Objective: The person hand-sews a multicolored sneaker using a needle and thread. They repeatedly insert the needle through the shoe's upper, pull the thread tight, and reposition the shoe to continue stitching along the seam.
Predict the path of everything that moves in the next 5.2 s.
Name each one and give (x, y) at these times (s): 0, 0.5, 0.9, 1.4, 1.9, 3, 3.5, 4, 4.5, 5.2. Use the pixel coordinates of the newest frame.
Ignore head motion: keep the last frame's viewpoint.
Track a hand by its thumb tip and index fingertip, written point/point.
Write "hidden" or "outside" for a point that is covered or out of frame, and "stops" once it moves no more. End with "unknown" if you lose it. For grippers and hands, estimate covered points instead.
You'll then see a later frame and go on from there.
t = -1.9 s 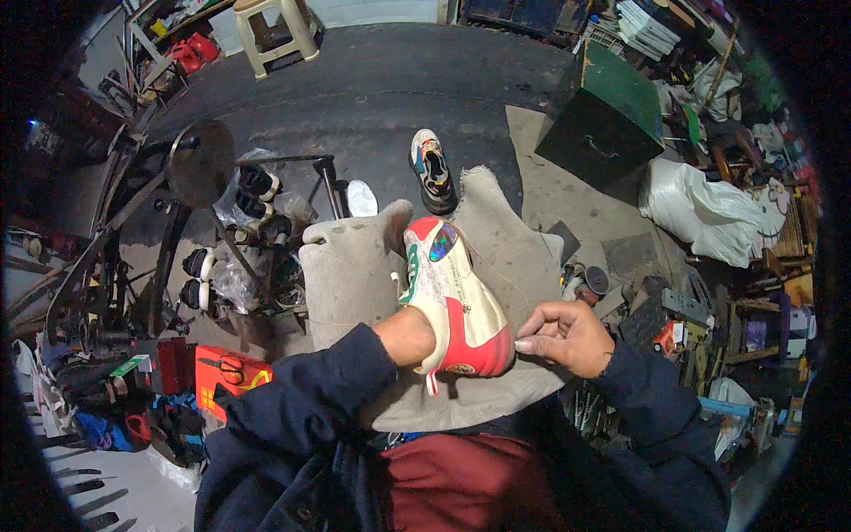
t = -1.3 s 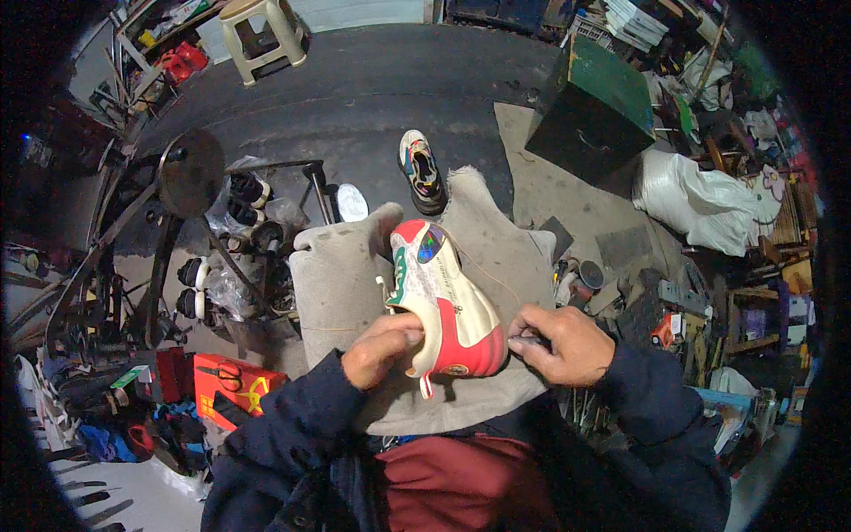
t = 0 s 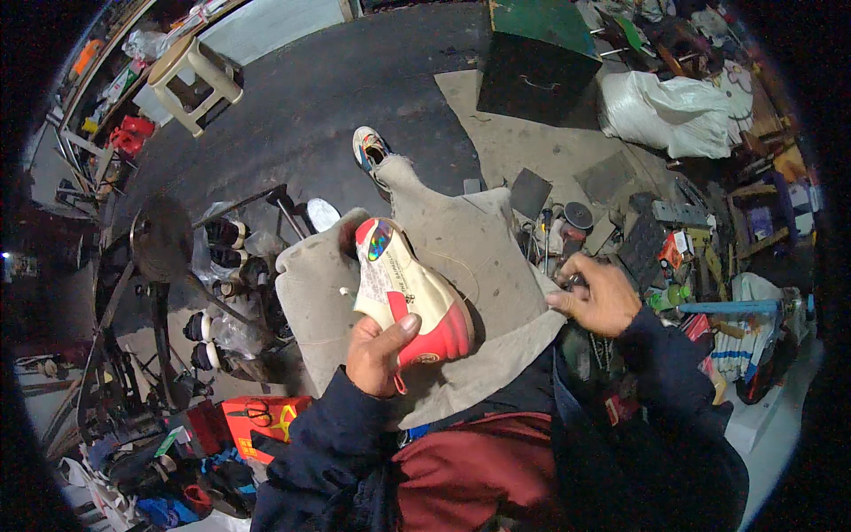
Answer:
cream and red sneaker: (410, 298) (403, 301) (404, 298) (406, 294) (399, 287) (406, 285) (409, 289) (411, 283) (404, 289) (380, 315)
metal stitching awl needle: (569, 283) (497, 337) (497, 339) (490, 324) (481, 326) (482, 323) (496, 323) (484, 312) (494, 309) (509, 302)
tan sewing thread: (459, 270) (452, 270) (452, 270) (452, 270) (452, 270) (452, 270) (452, 270) (452, 270) (392, 309) (292, 371)
left hand: (413, 324)/(418, 292) (399, 330)/(402, 299) (406, 340)/(404, 303) (439, 358)/(430, 312) (436, 349)/(431, 312) (441, 348)/(435, 308) (444, 349)/(444, 332) (444, 345)/(441, 315) (420, 323)/(434, 309) (350, 372)/(369, 382)
right hand: (555, 300)/(571, 280) (506, 353)/(486, 323) (507, 355)/(483, 334) (496, 336)/(475, 332) (483, 335)/(480, 324) (475, 332)/(478, 317) (498, 333)/(490, 321) (485, 311)/(481, 306) (496, 318)/(500, 308) (514, 304)/(517, 289)

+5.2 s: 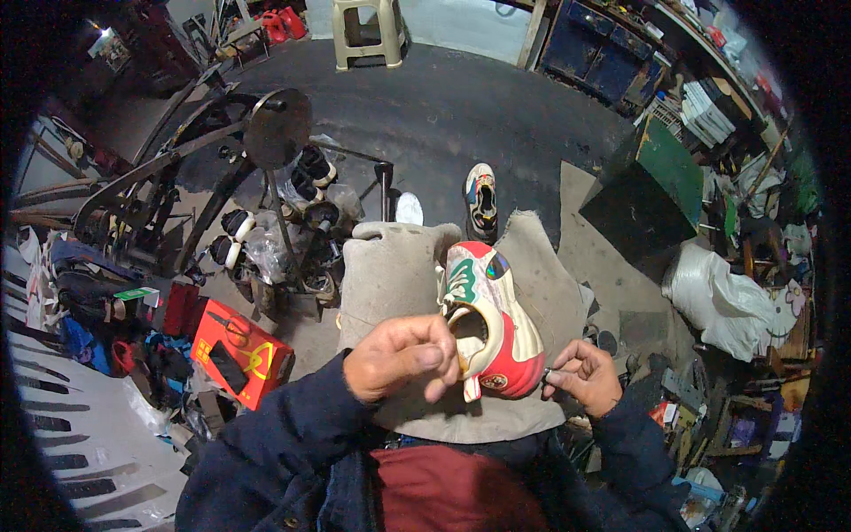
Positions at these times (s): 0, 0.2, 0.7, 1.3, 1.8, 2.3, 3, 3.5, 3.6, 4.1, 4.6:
metal stitching awl needle: (549, 374) (553, 372) (552, 364) (551, 363) (546, 372) (552, 372) (544, 386) (532, 370) (532, 370) (523, 372) (528, 390)
tan sewing thread: (359, 321) (377, 313) (383, 317) (377, 315) (381, 316) (389, 319) (398, 312) (512, 350) (419, 342) (397, 306) (506, 371)
left hand: (437, 352)/(439, 371) (470, 348)/(472, 348) (486, 344)/(495, 347) (485, 349)/(498, 349) (475, 367)/(489, 365) (469, 367)/(485, 356) (476, 333)/(483, 322) (435, 358)/(411, 353) (423, 323)/(401, 340) (289, 189)/(288, 224) (506, 375)/(515, 363)
right hand: (553, 377)/(560, 367) (554, 377)/(558, 365) (550, 368)/(556, 361) (546, 371)/(554, 359) (530, 386)/(549, 358) (524, 388)/(562, 370) (543, 391)/(524, 377) (488, 390)/(524, 381) (483, 386)/(522, 373) (475, 381)/(520, 365) (521, 393)/(526, 381)

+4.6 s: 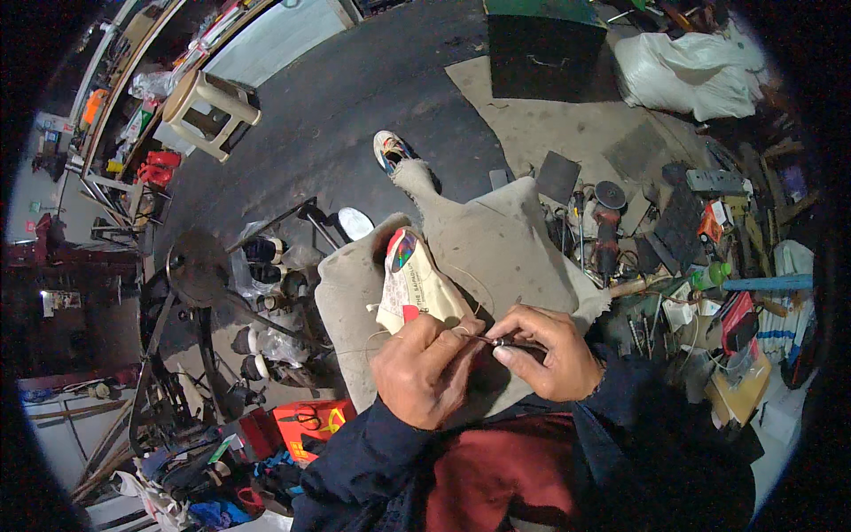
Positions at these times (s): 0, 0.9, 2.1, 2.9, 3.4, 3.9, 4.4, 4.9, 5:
cream and red sneaker: (420, 293) (424, 293) (423, 294) (421, 291) (421, 291) (410, 297) (420, 312) stops
metal stitching awl needle: (505, 343) (518, 323) (506, 329) (514, 315) (529, 330) (606, 251) (554, 302) (490, 331) (489, 334)
tan sewing thread: (476, 336) (482, 315) (477, 312) (478, 314) (484, 331) (493, 316) (315, 368) (345, 357) (332, 362)
left hand: (472, 345)/(468, 331) (476, 338)/(476, 329) (458, 331)/(457, 327) (461, 331)/(457, 326) (460, 330)/(455, 327) (456, 331)/(458, 328) (217, 390)/(227, 389) (237, 350)/(253, 355) (235, 355)/(244, 358)
right hand: (499, 351)/(498, 335) (520, 330)/(513, 314) (502, 338)/(496, 329) (502, 324)/(501, 320) (519, 342)/(517, 336) (605, 238)/(589, 197) (549, 276)/(538, 304) (453, 370)/(492, 344) (453, 373)/(486, 349)

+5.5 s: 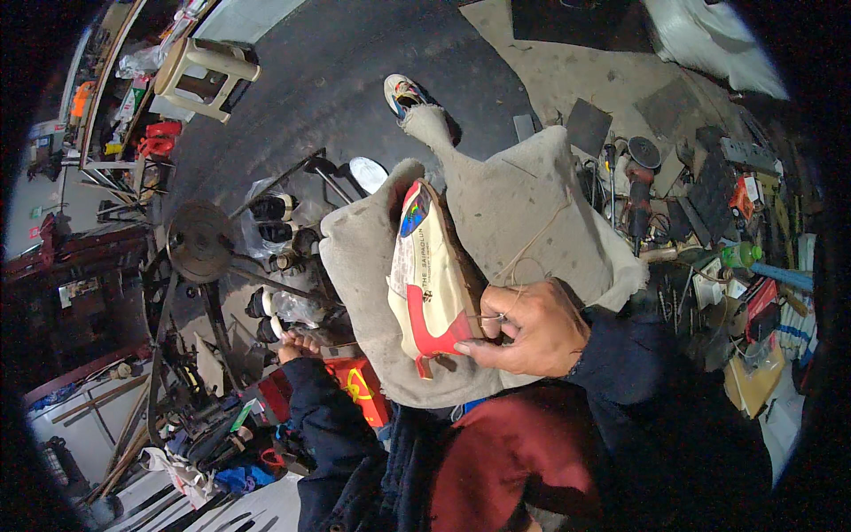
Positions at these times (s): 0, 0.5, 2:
metal stitching awl needle: (499, 318) (518, 309) (542, 348)
tan sewing thread: (356, 343) (366, 351) (565, 290)
left hand: (277, 330)/(288, 334) (291, 351)/(297, 354) (440, 337)/(435, 295)
right hand: (466, 352)/(503, 331) (478, 347)/(515, 327) (544, 358)/(525, 322)

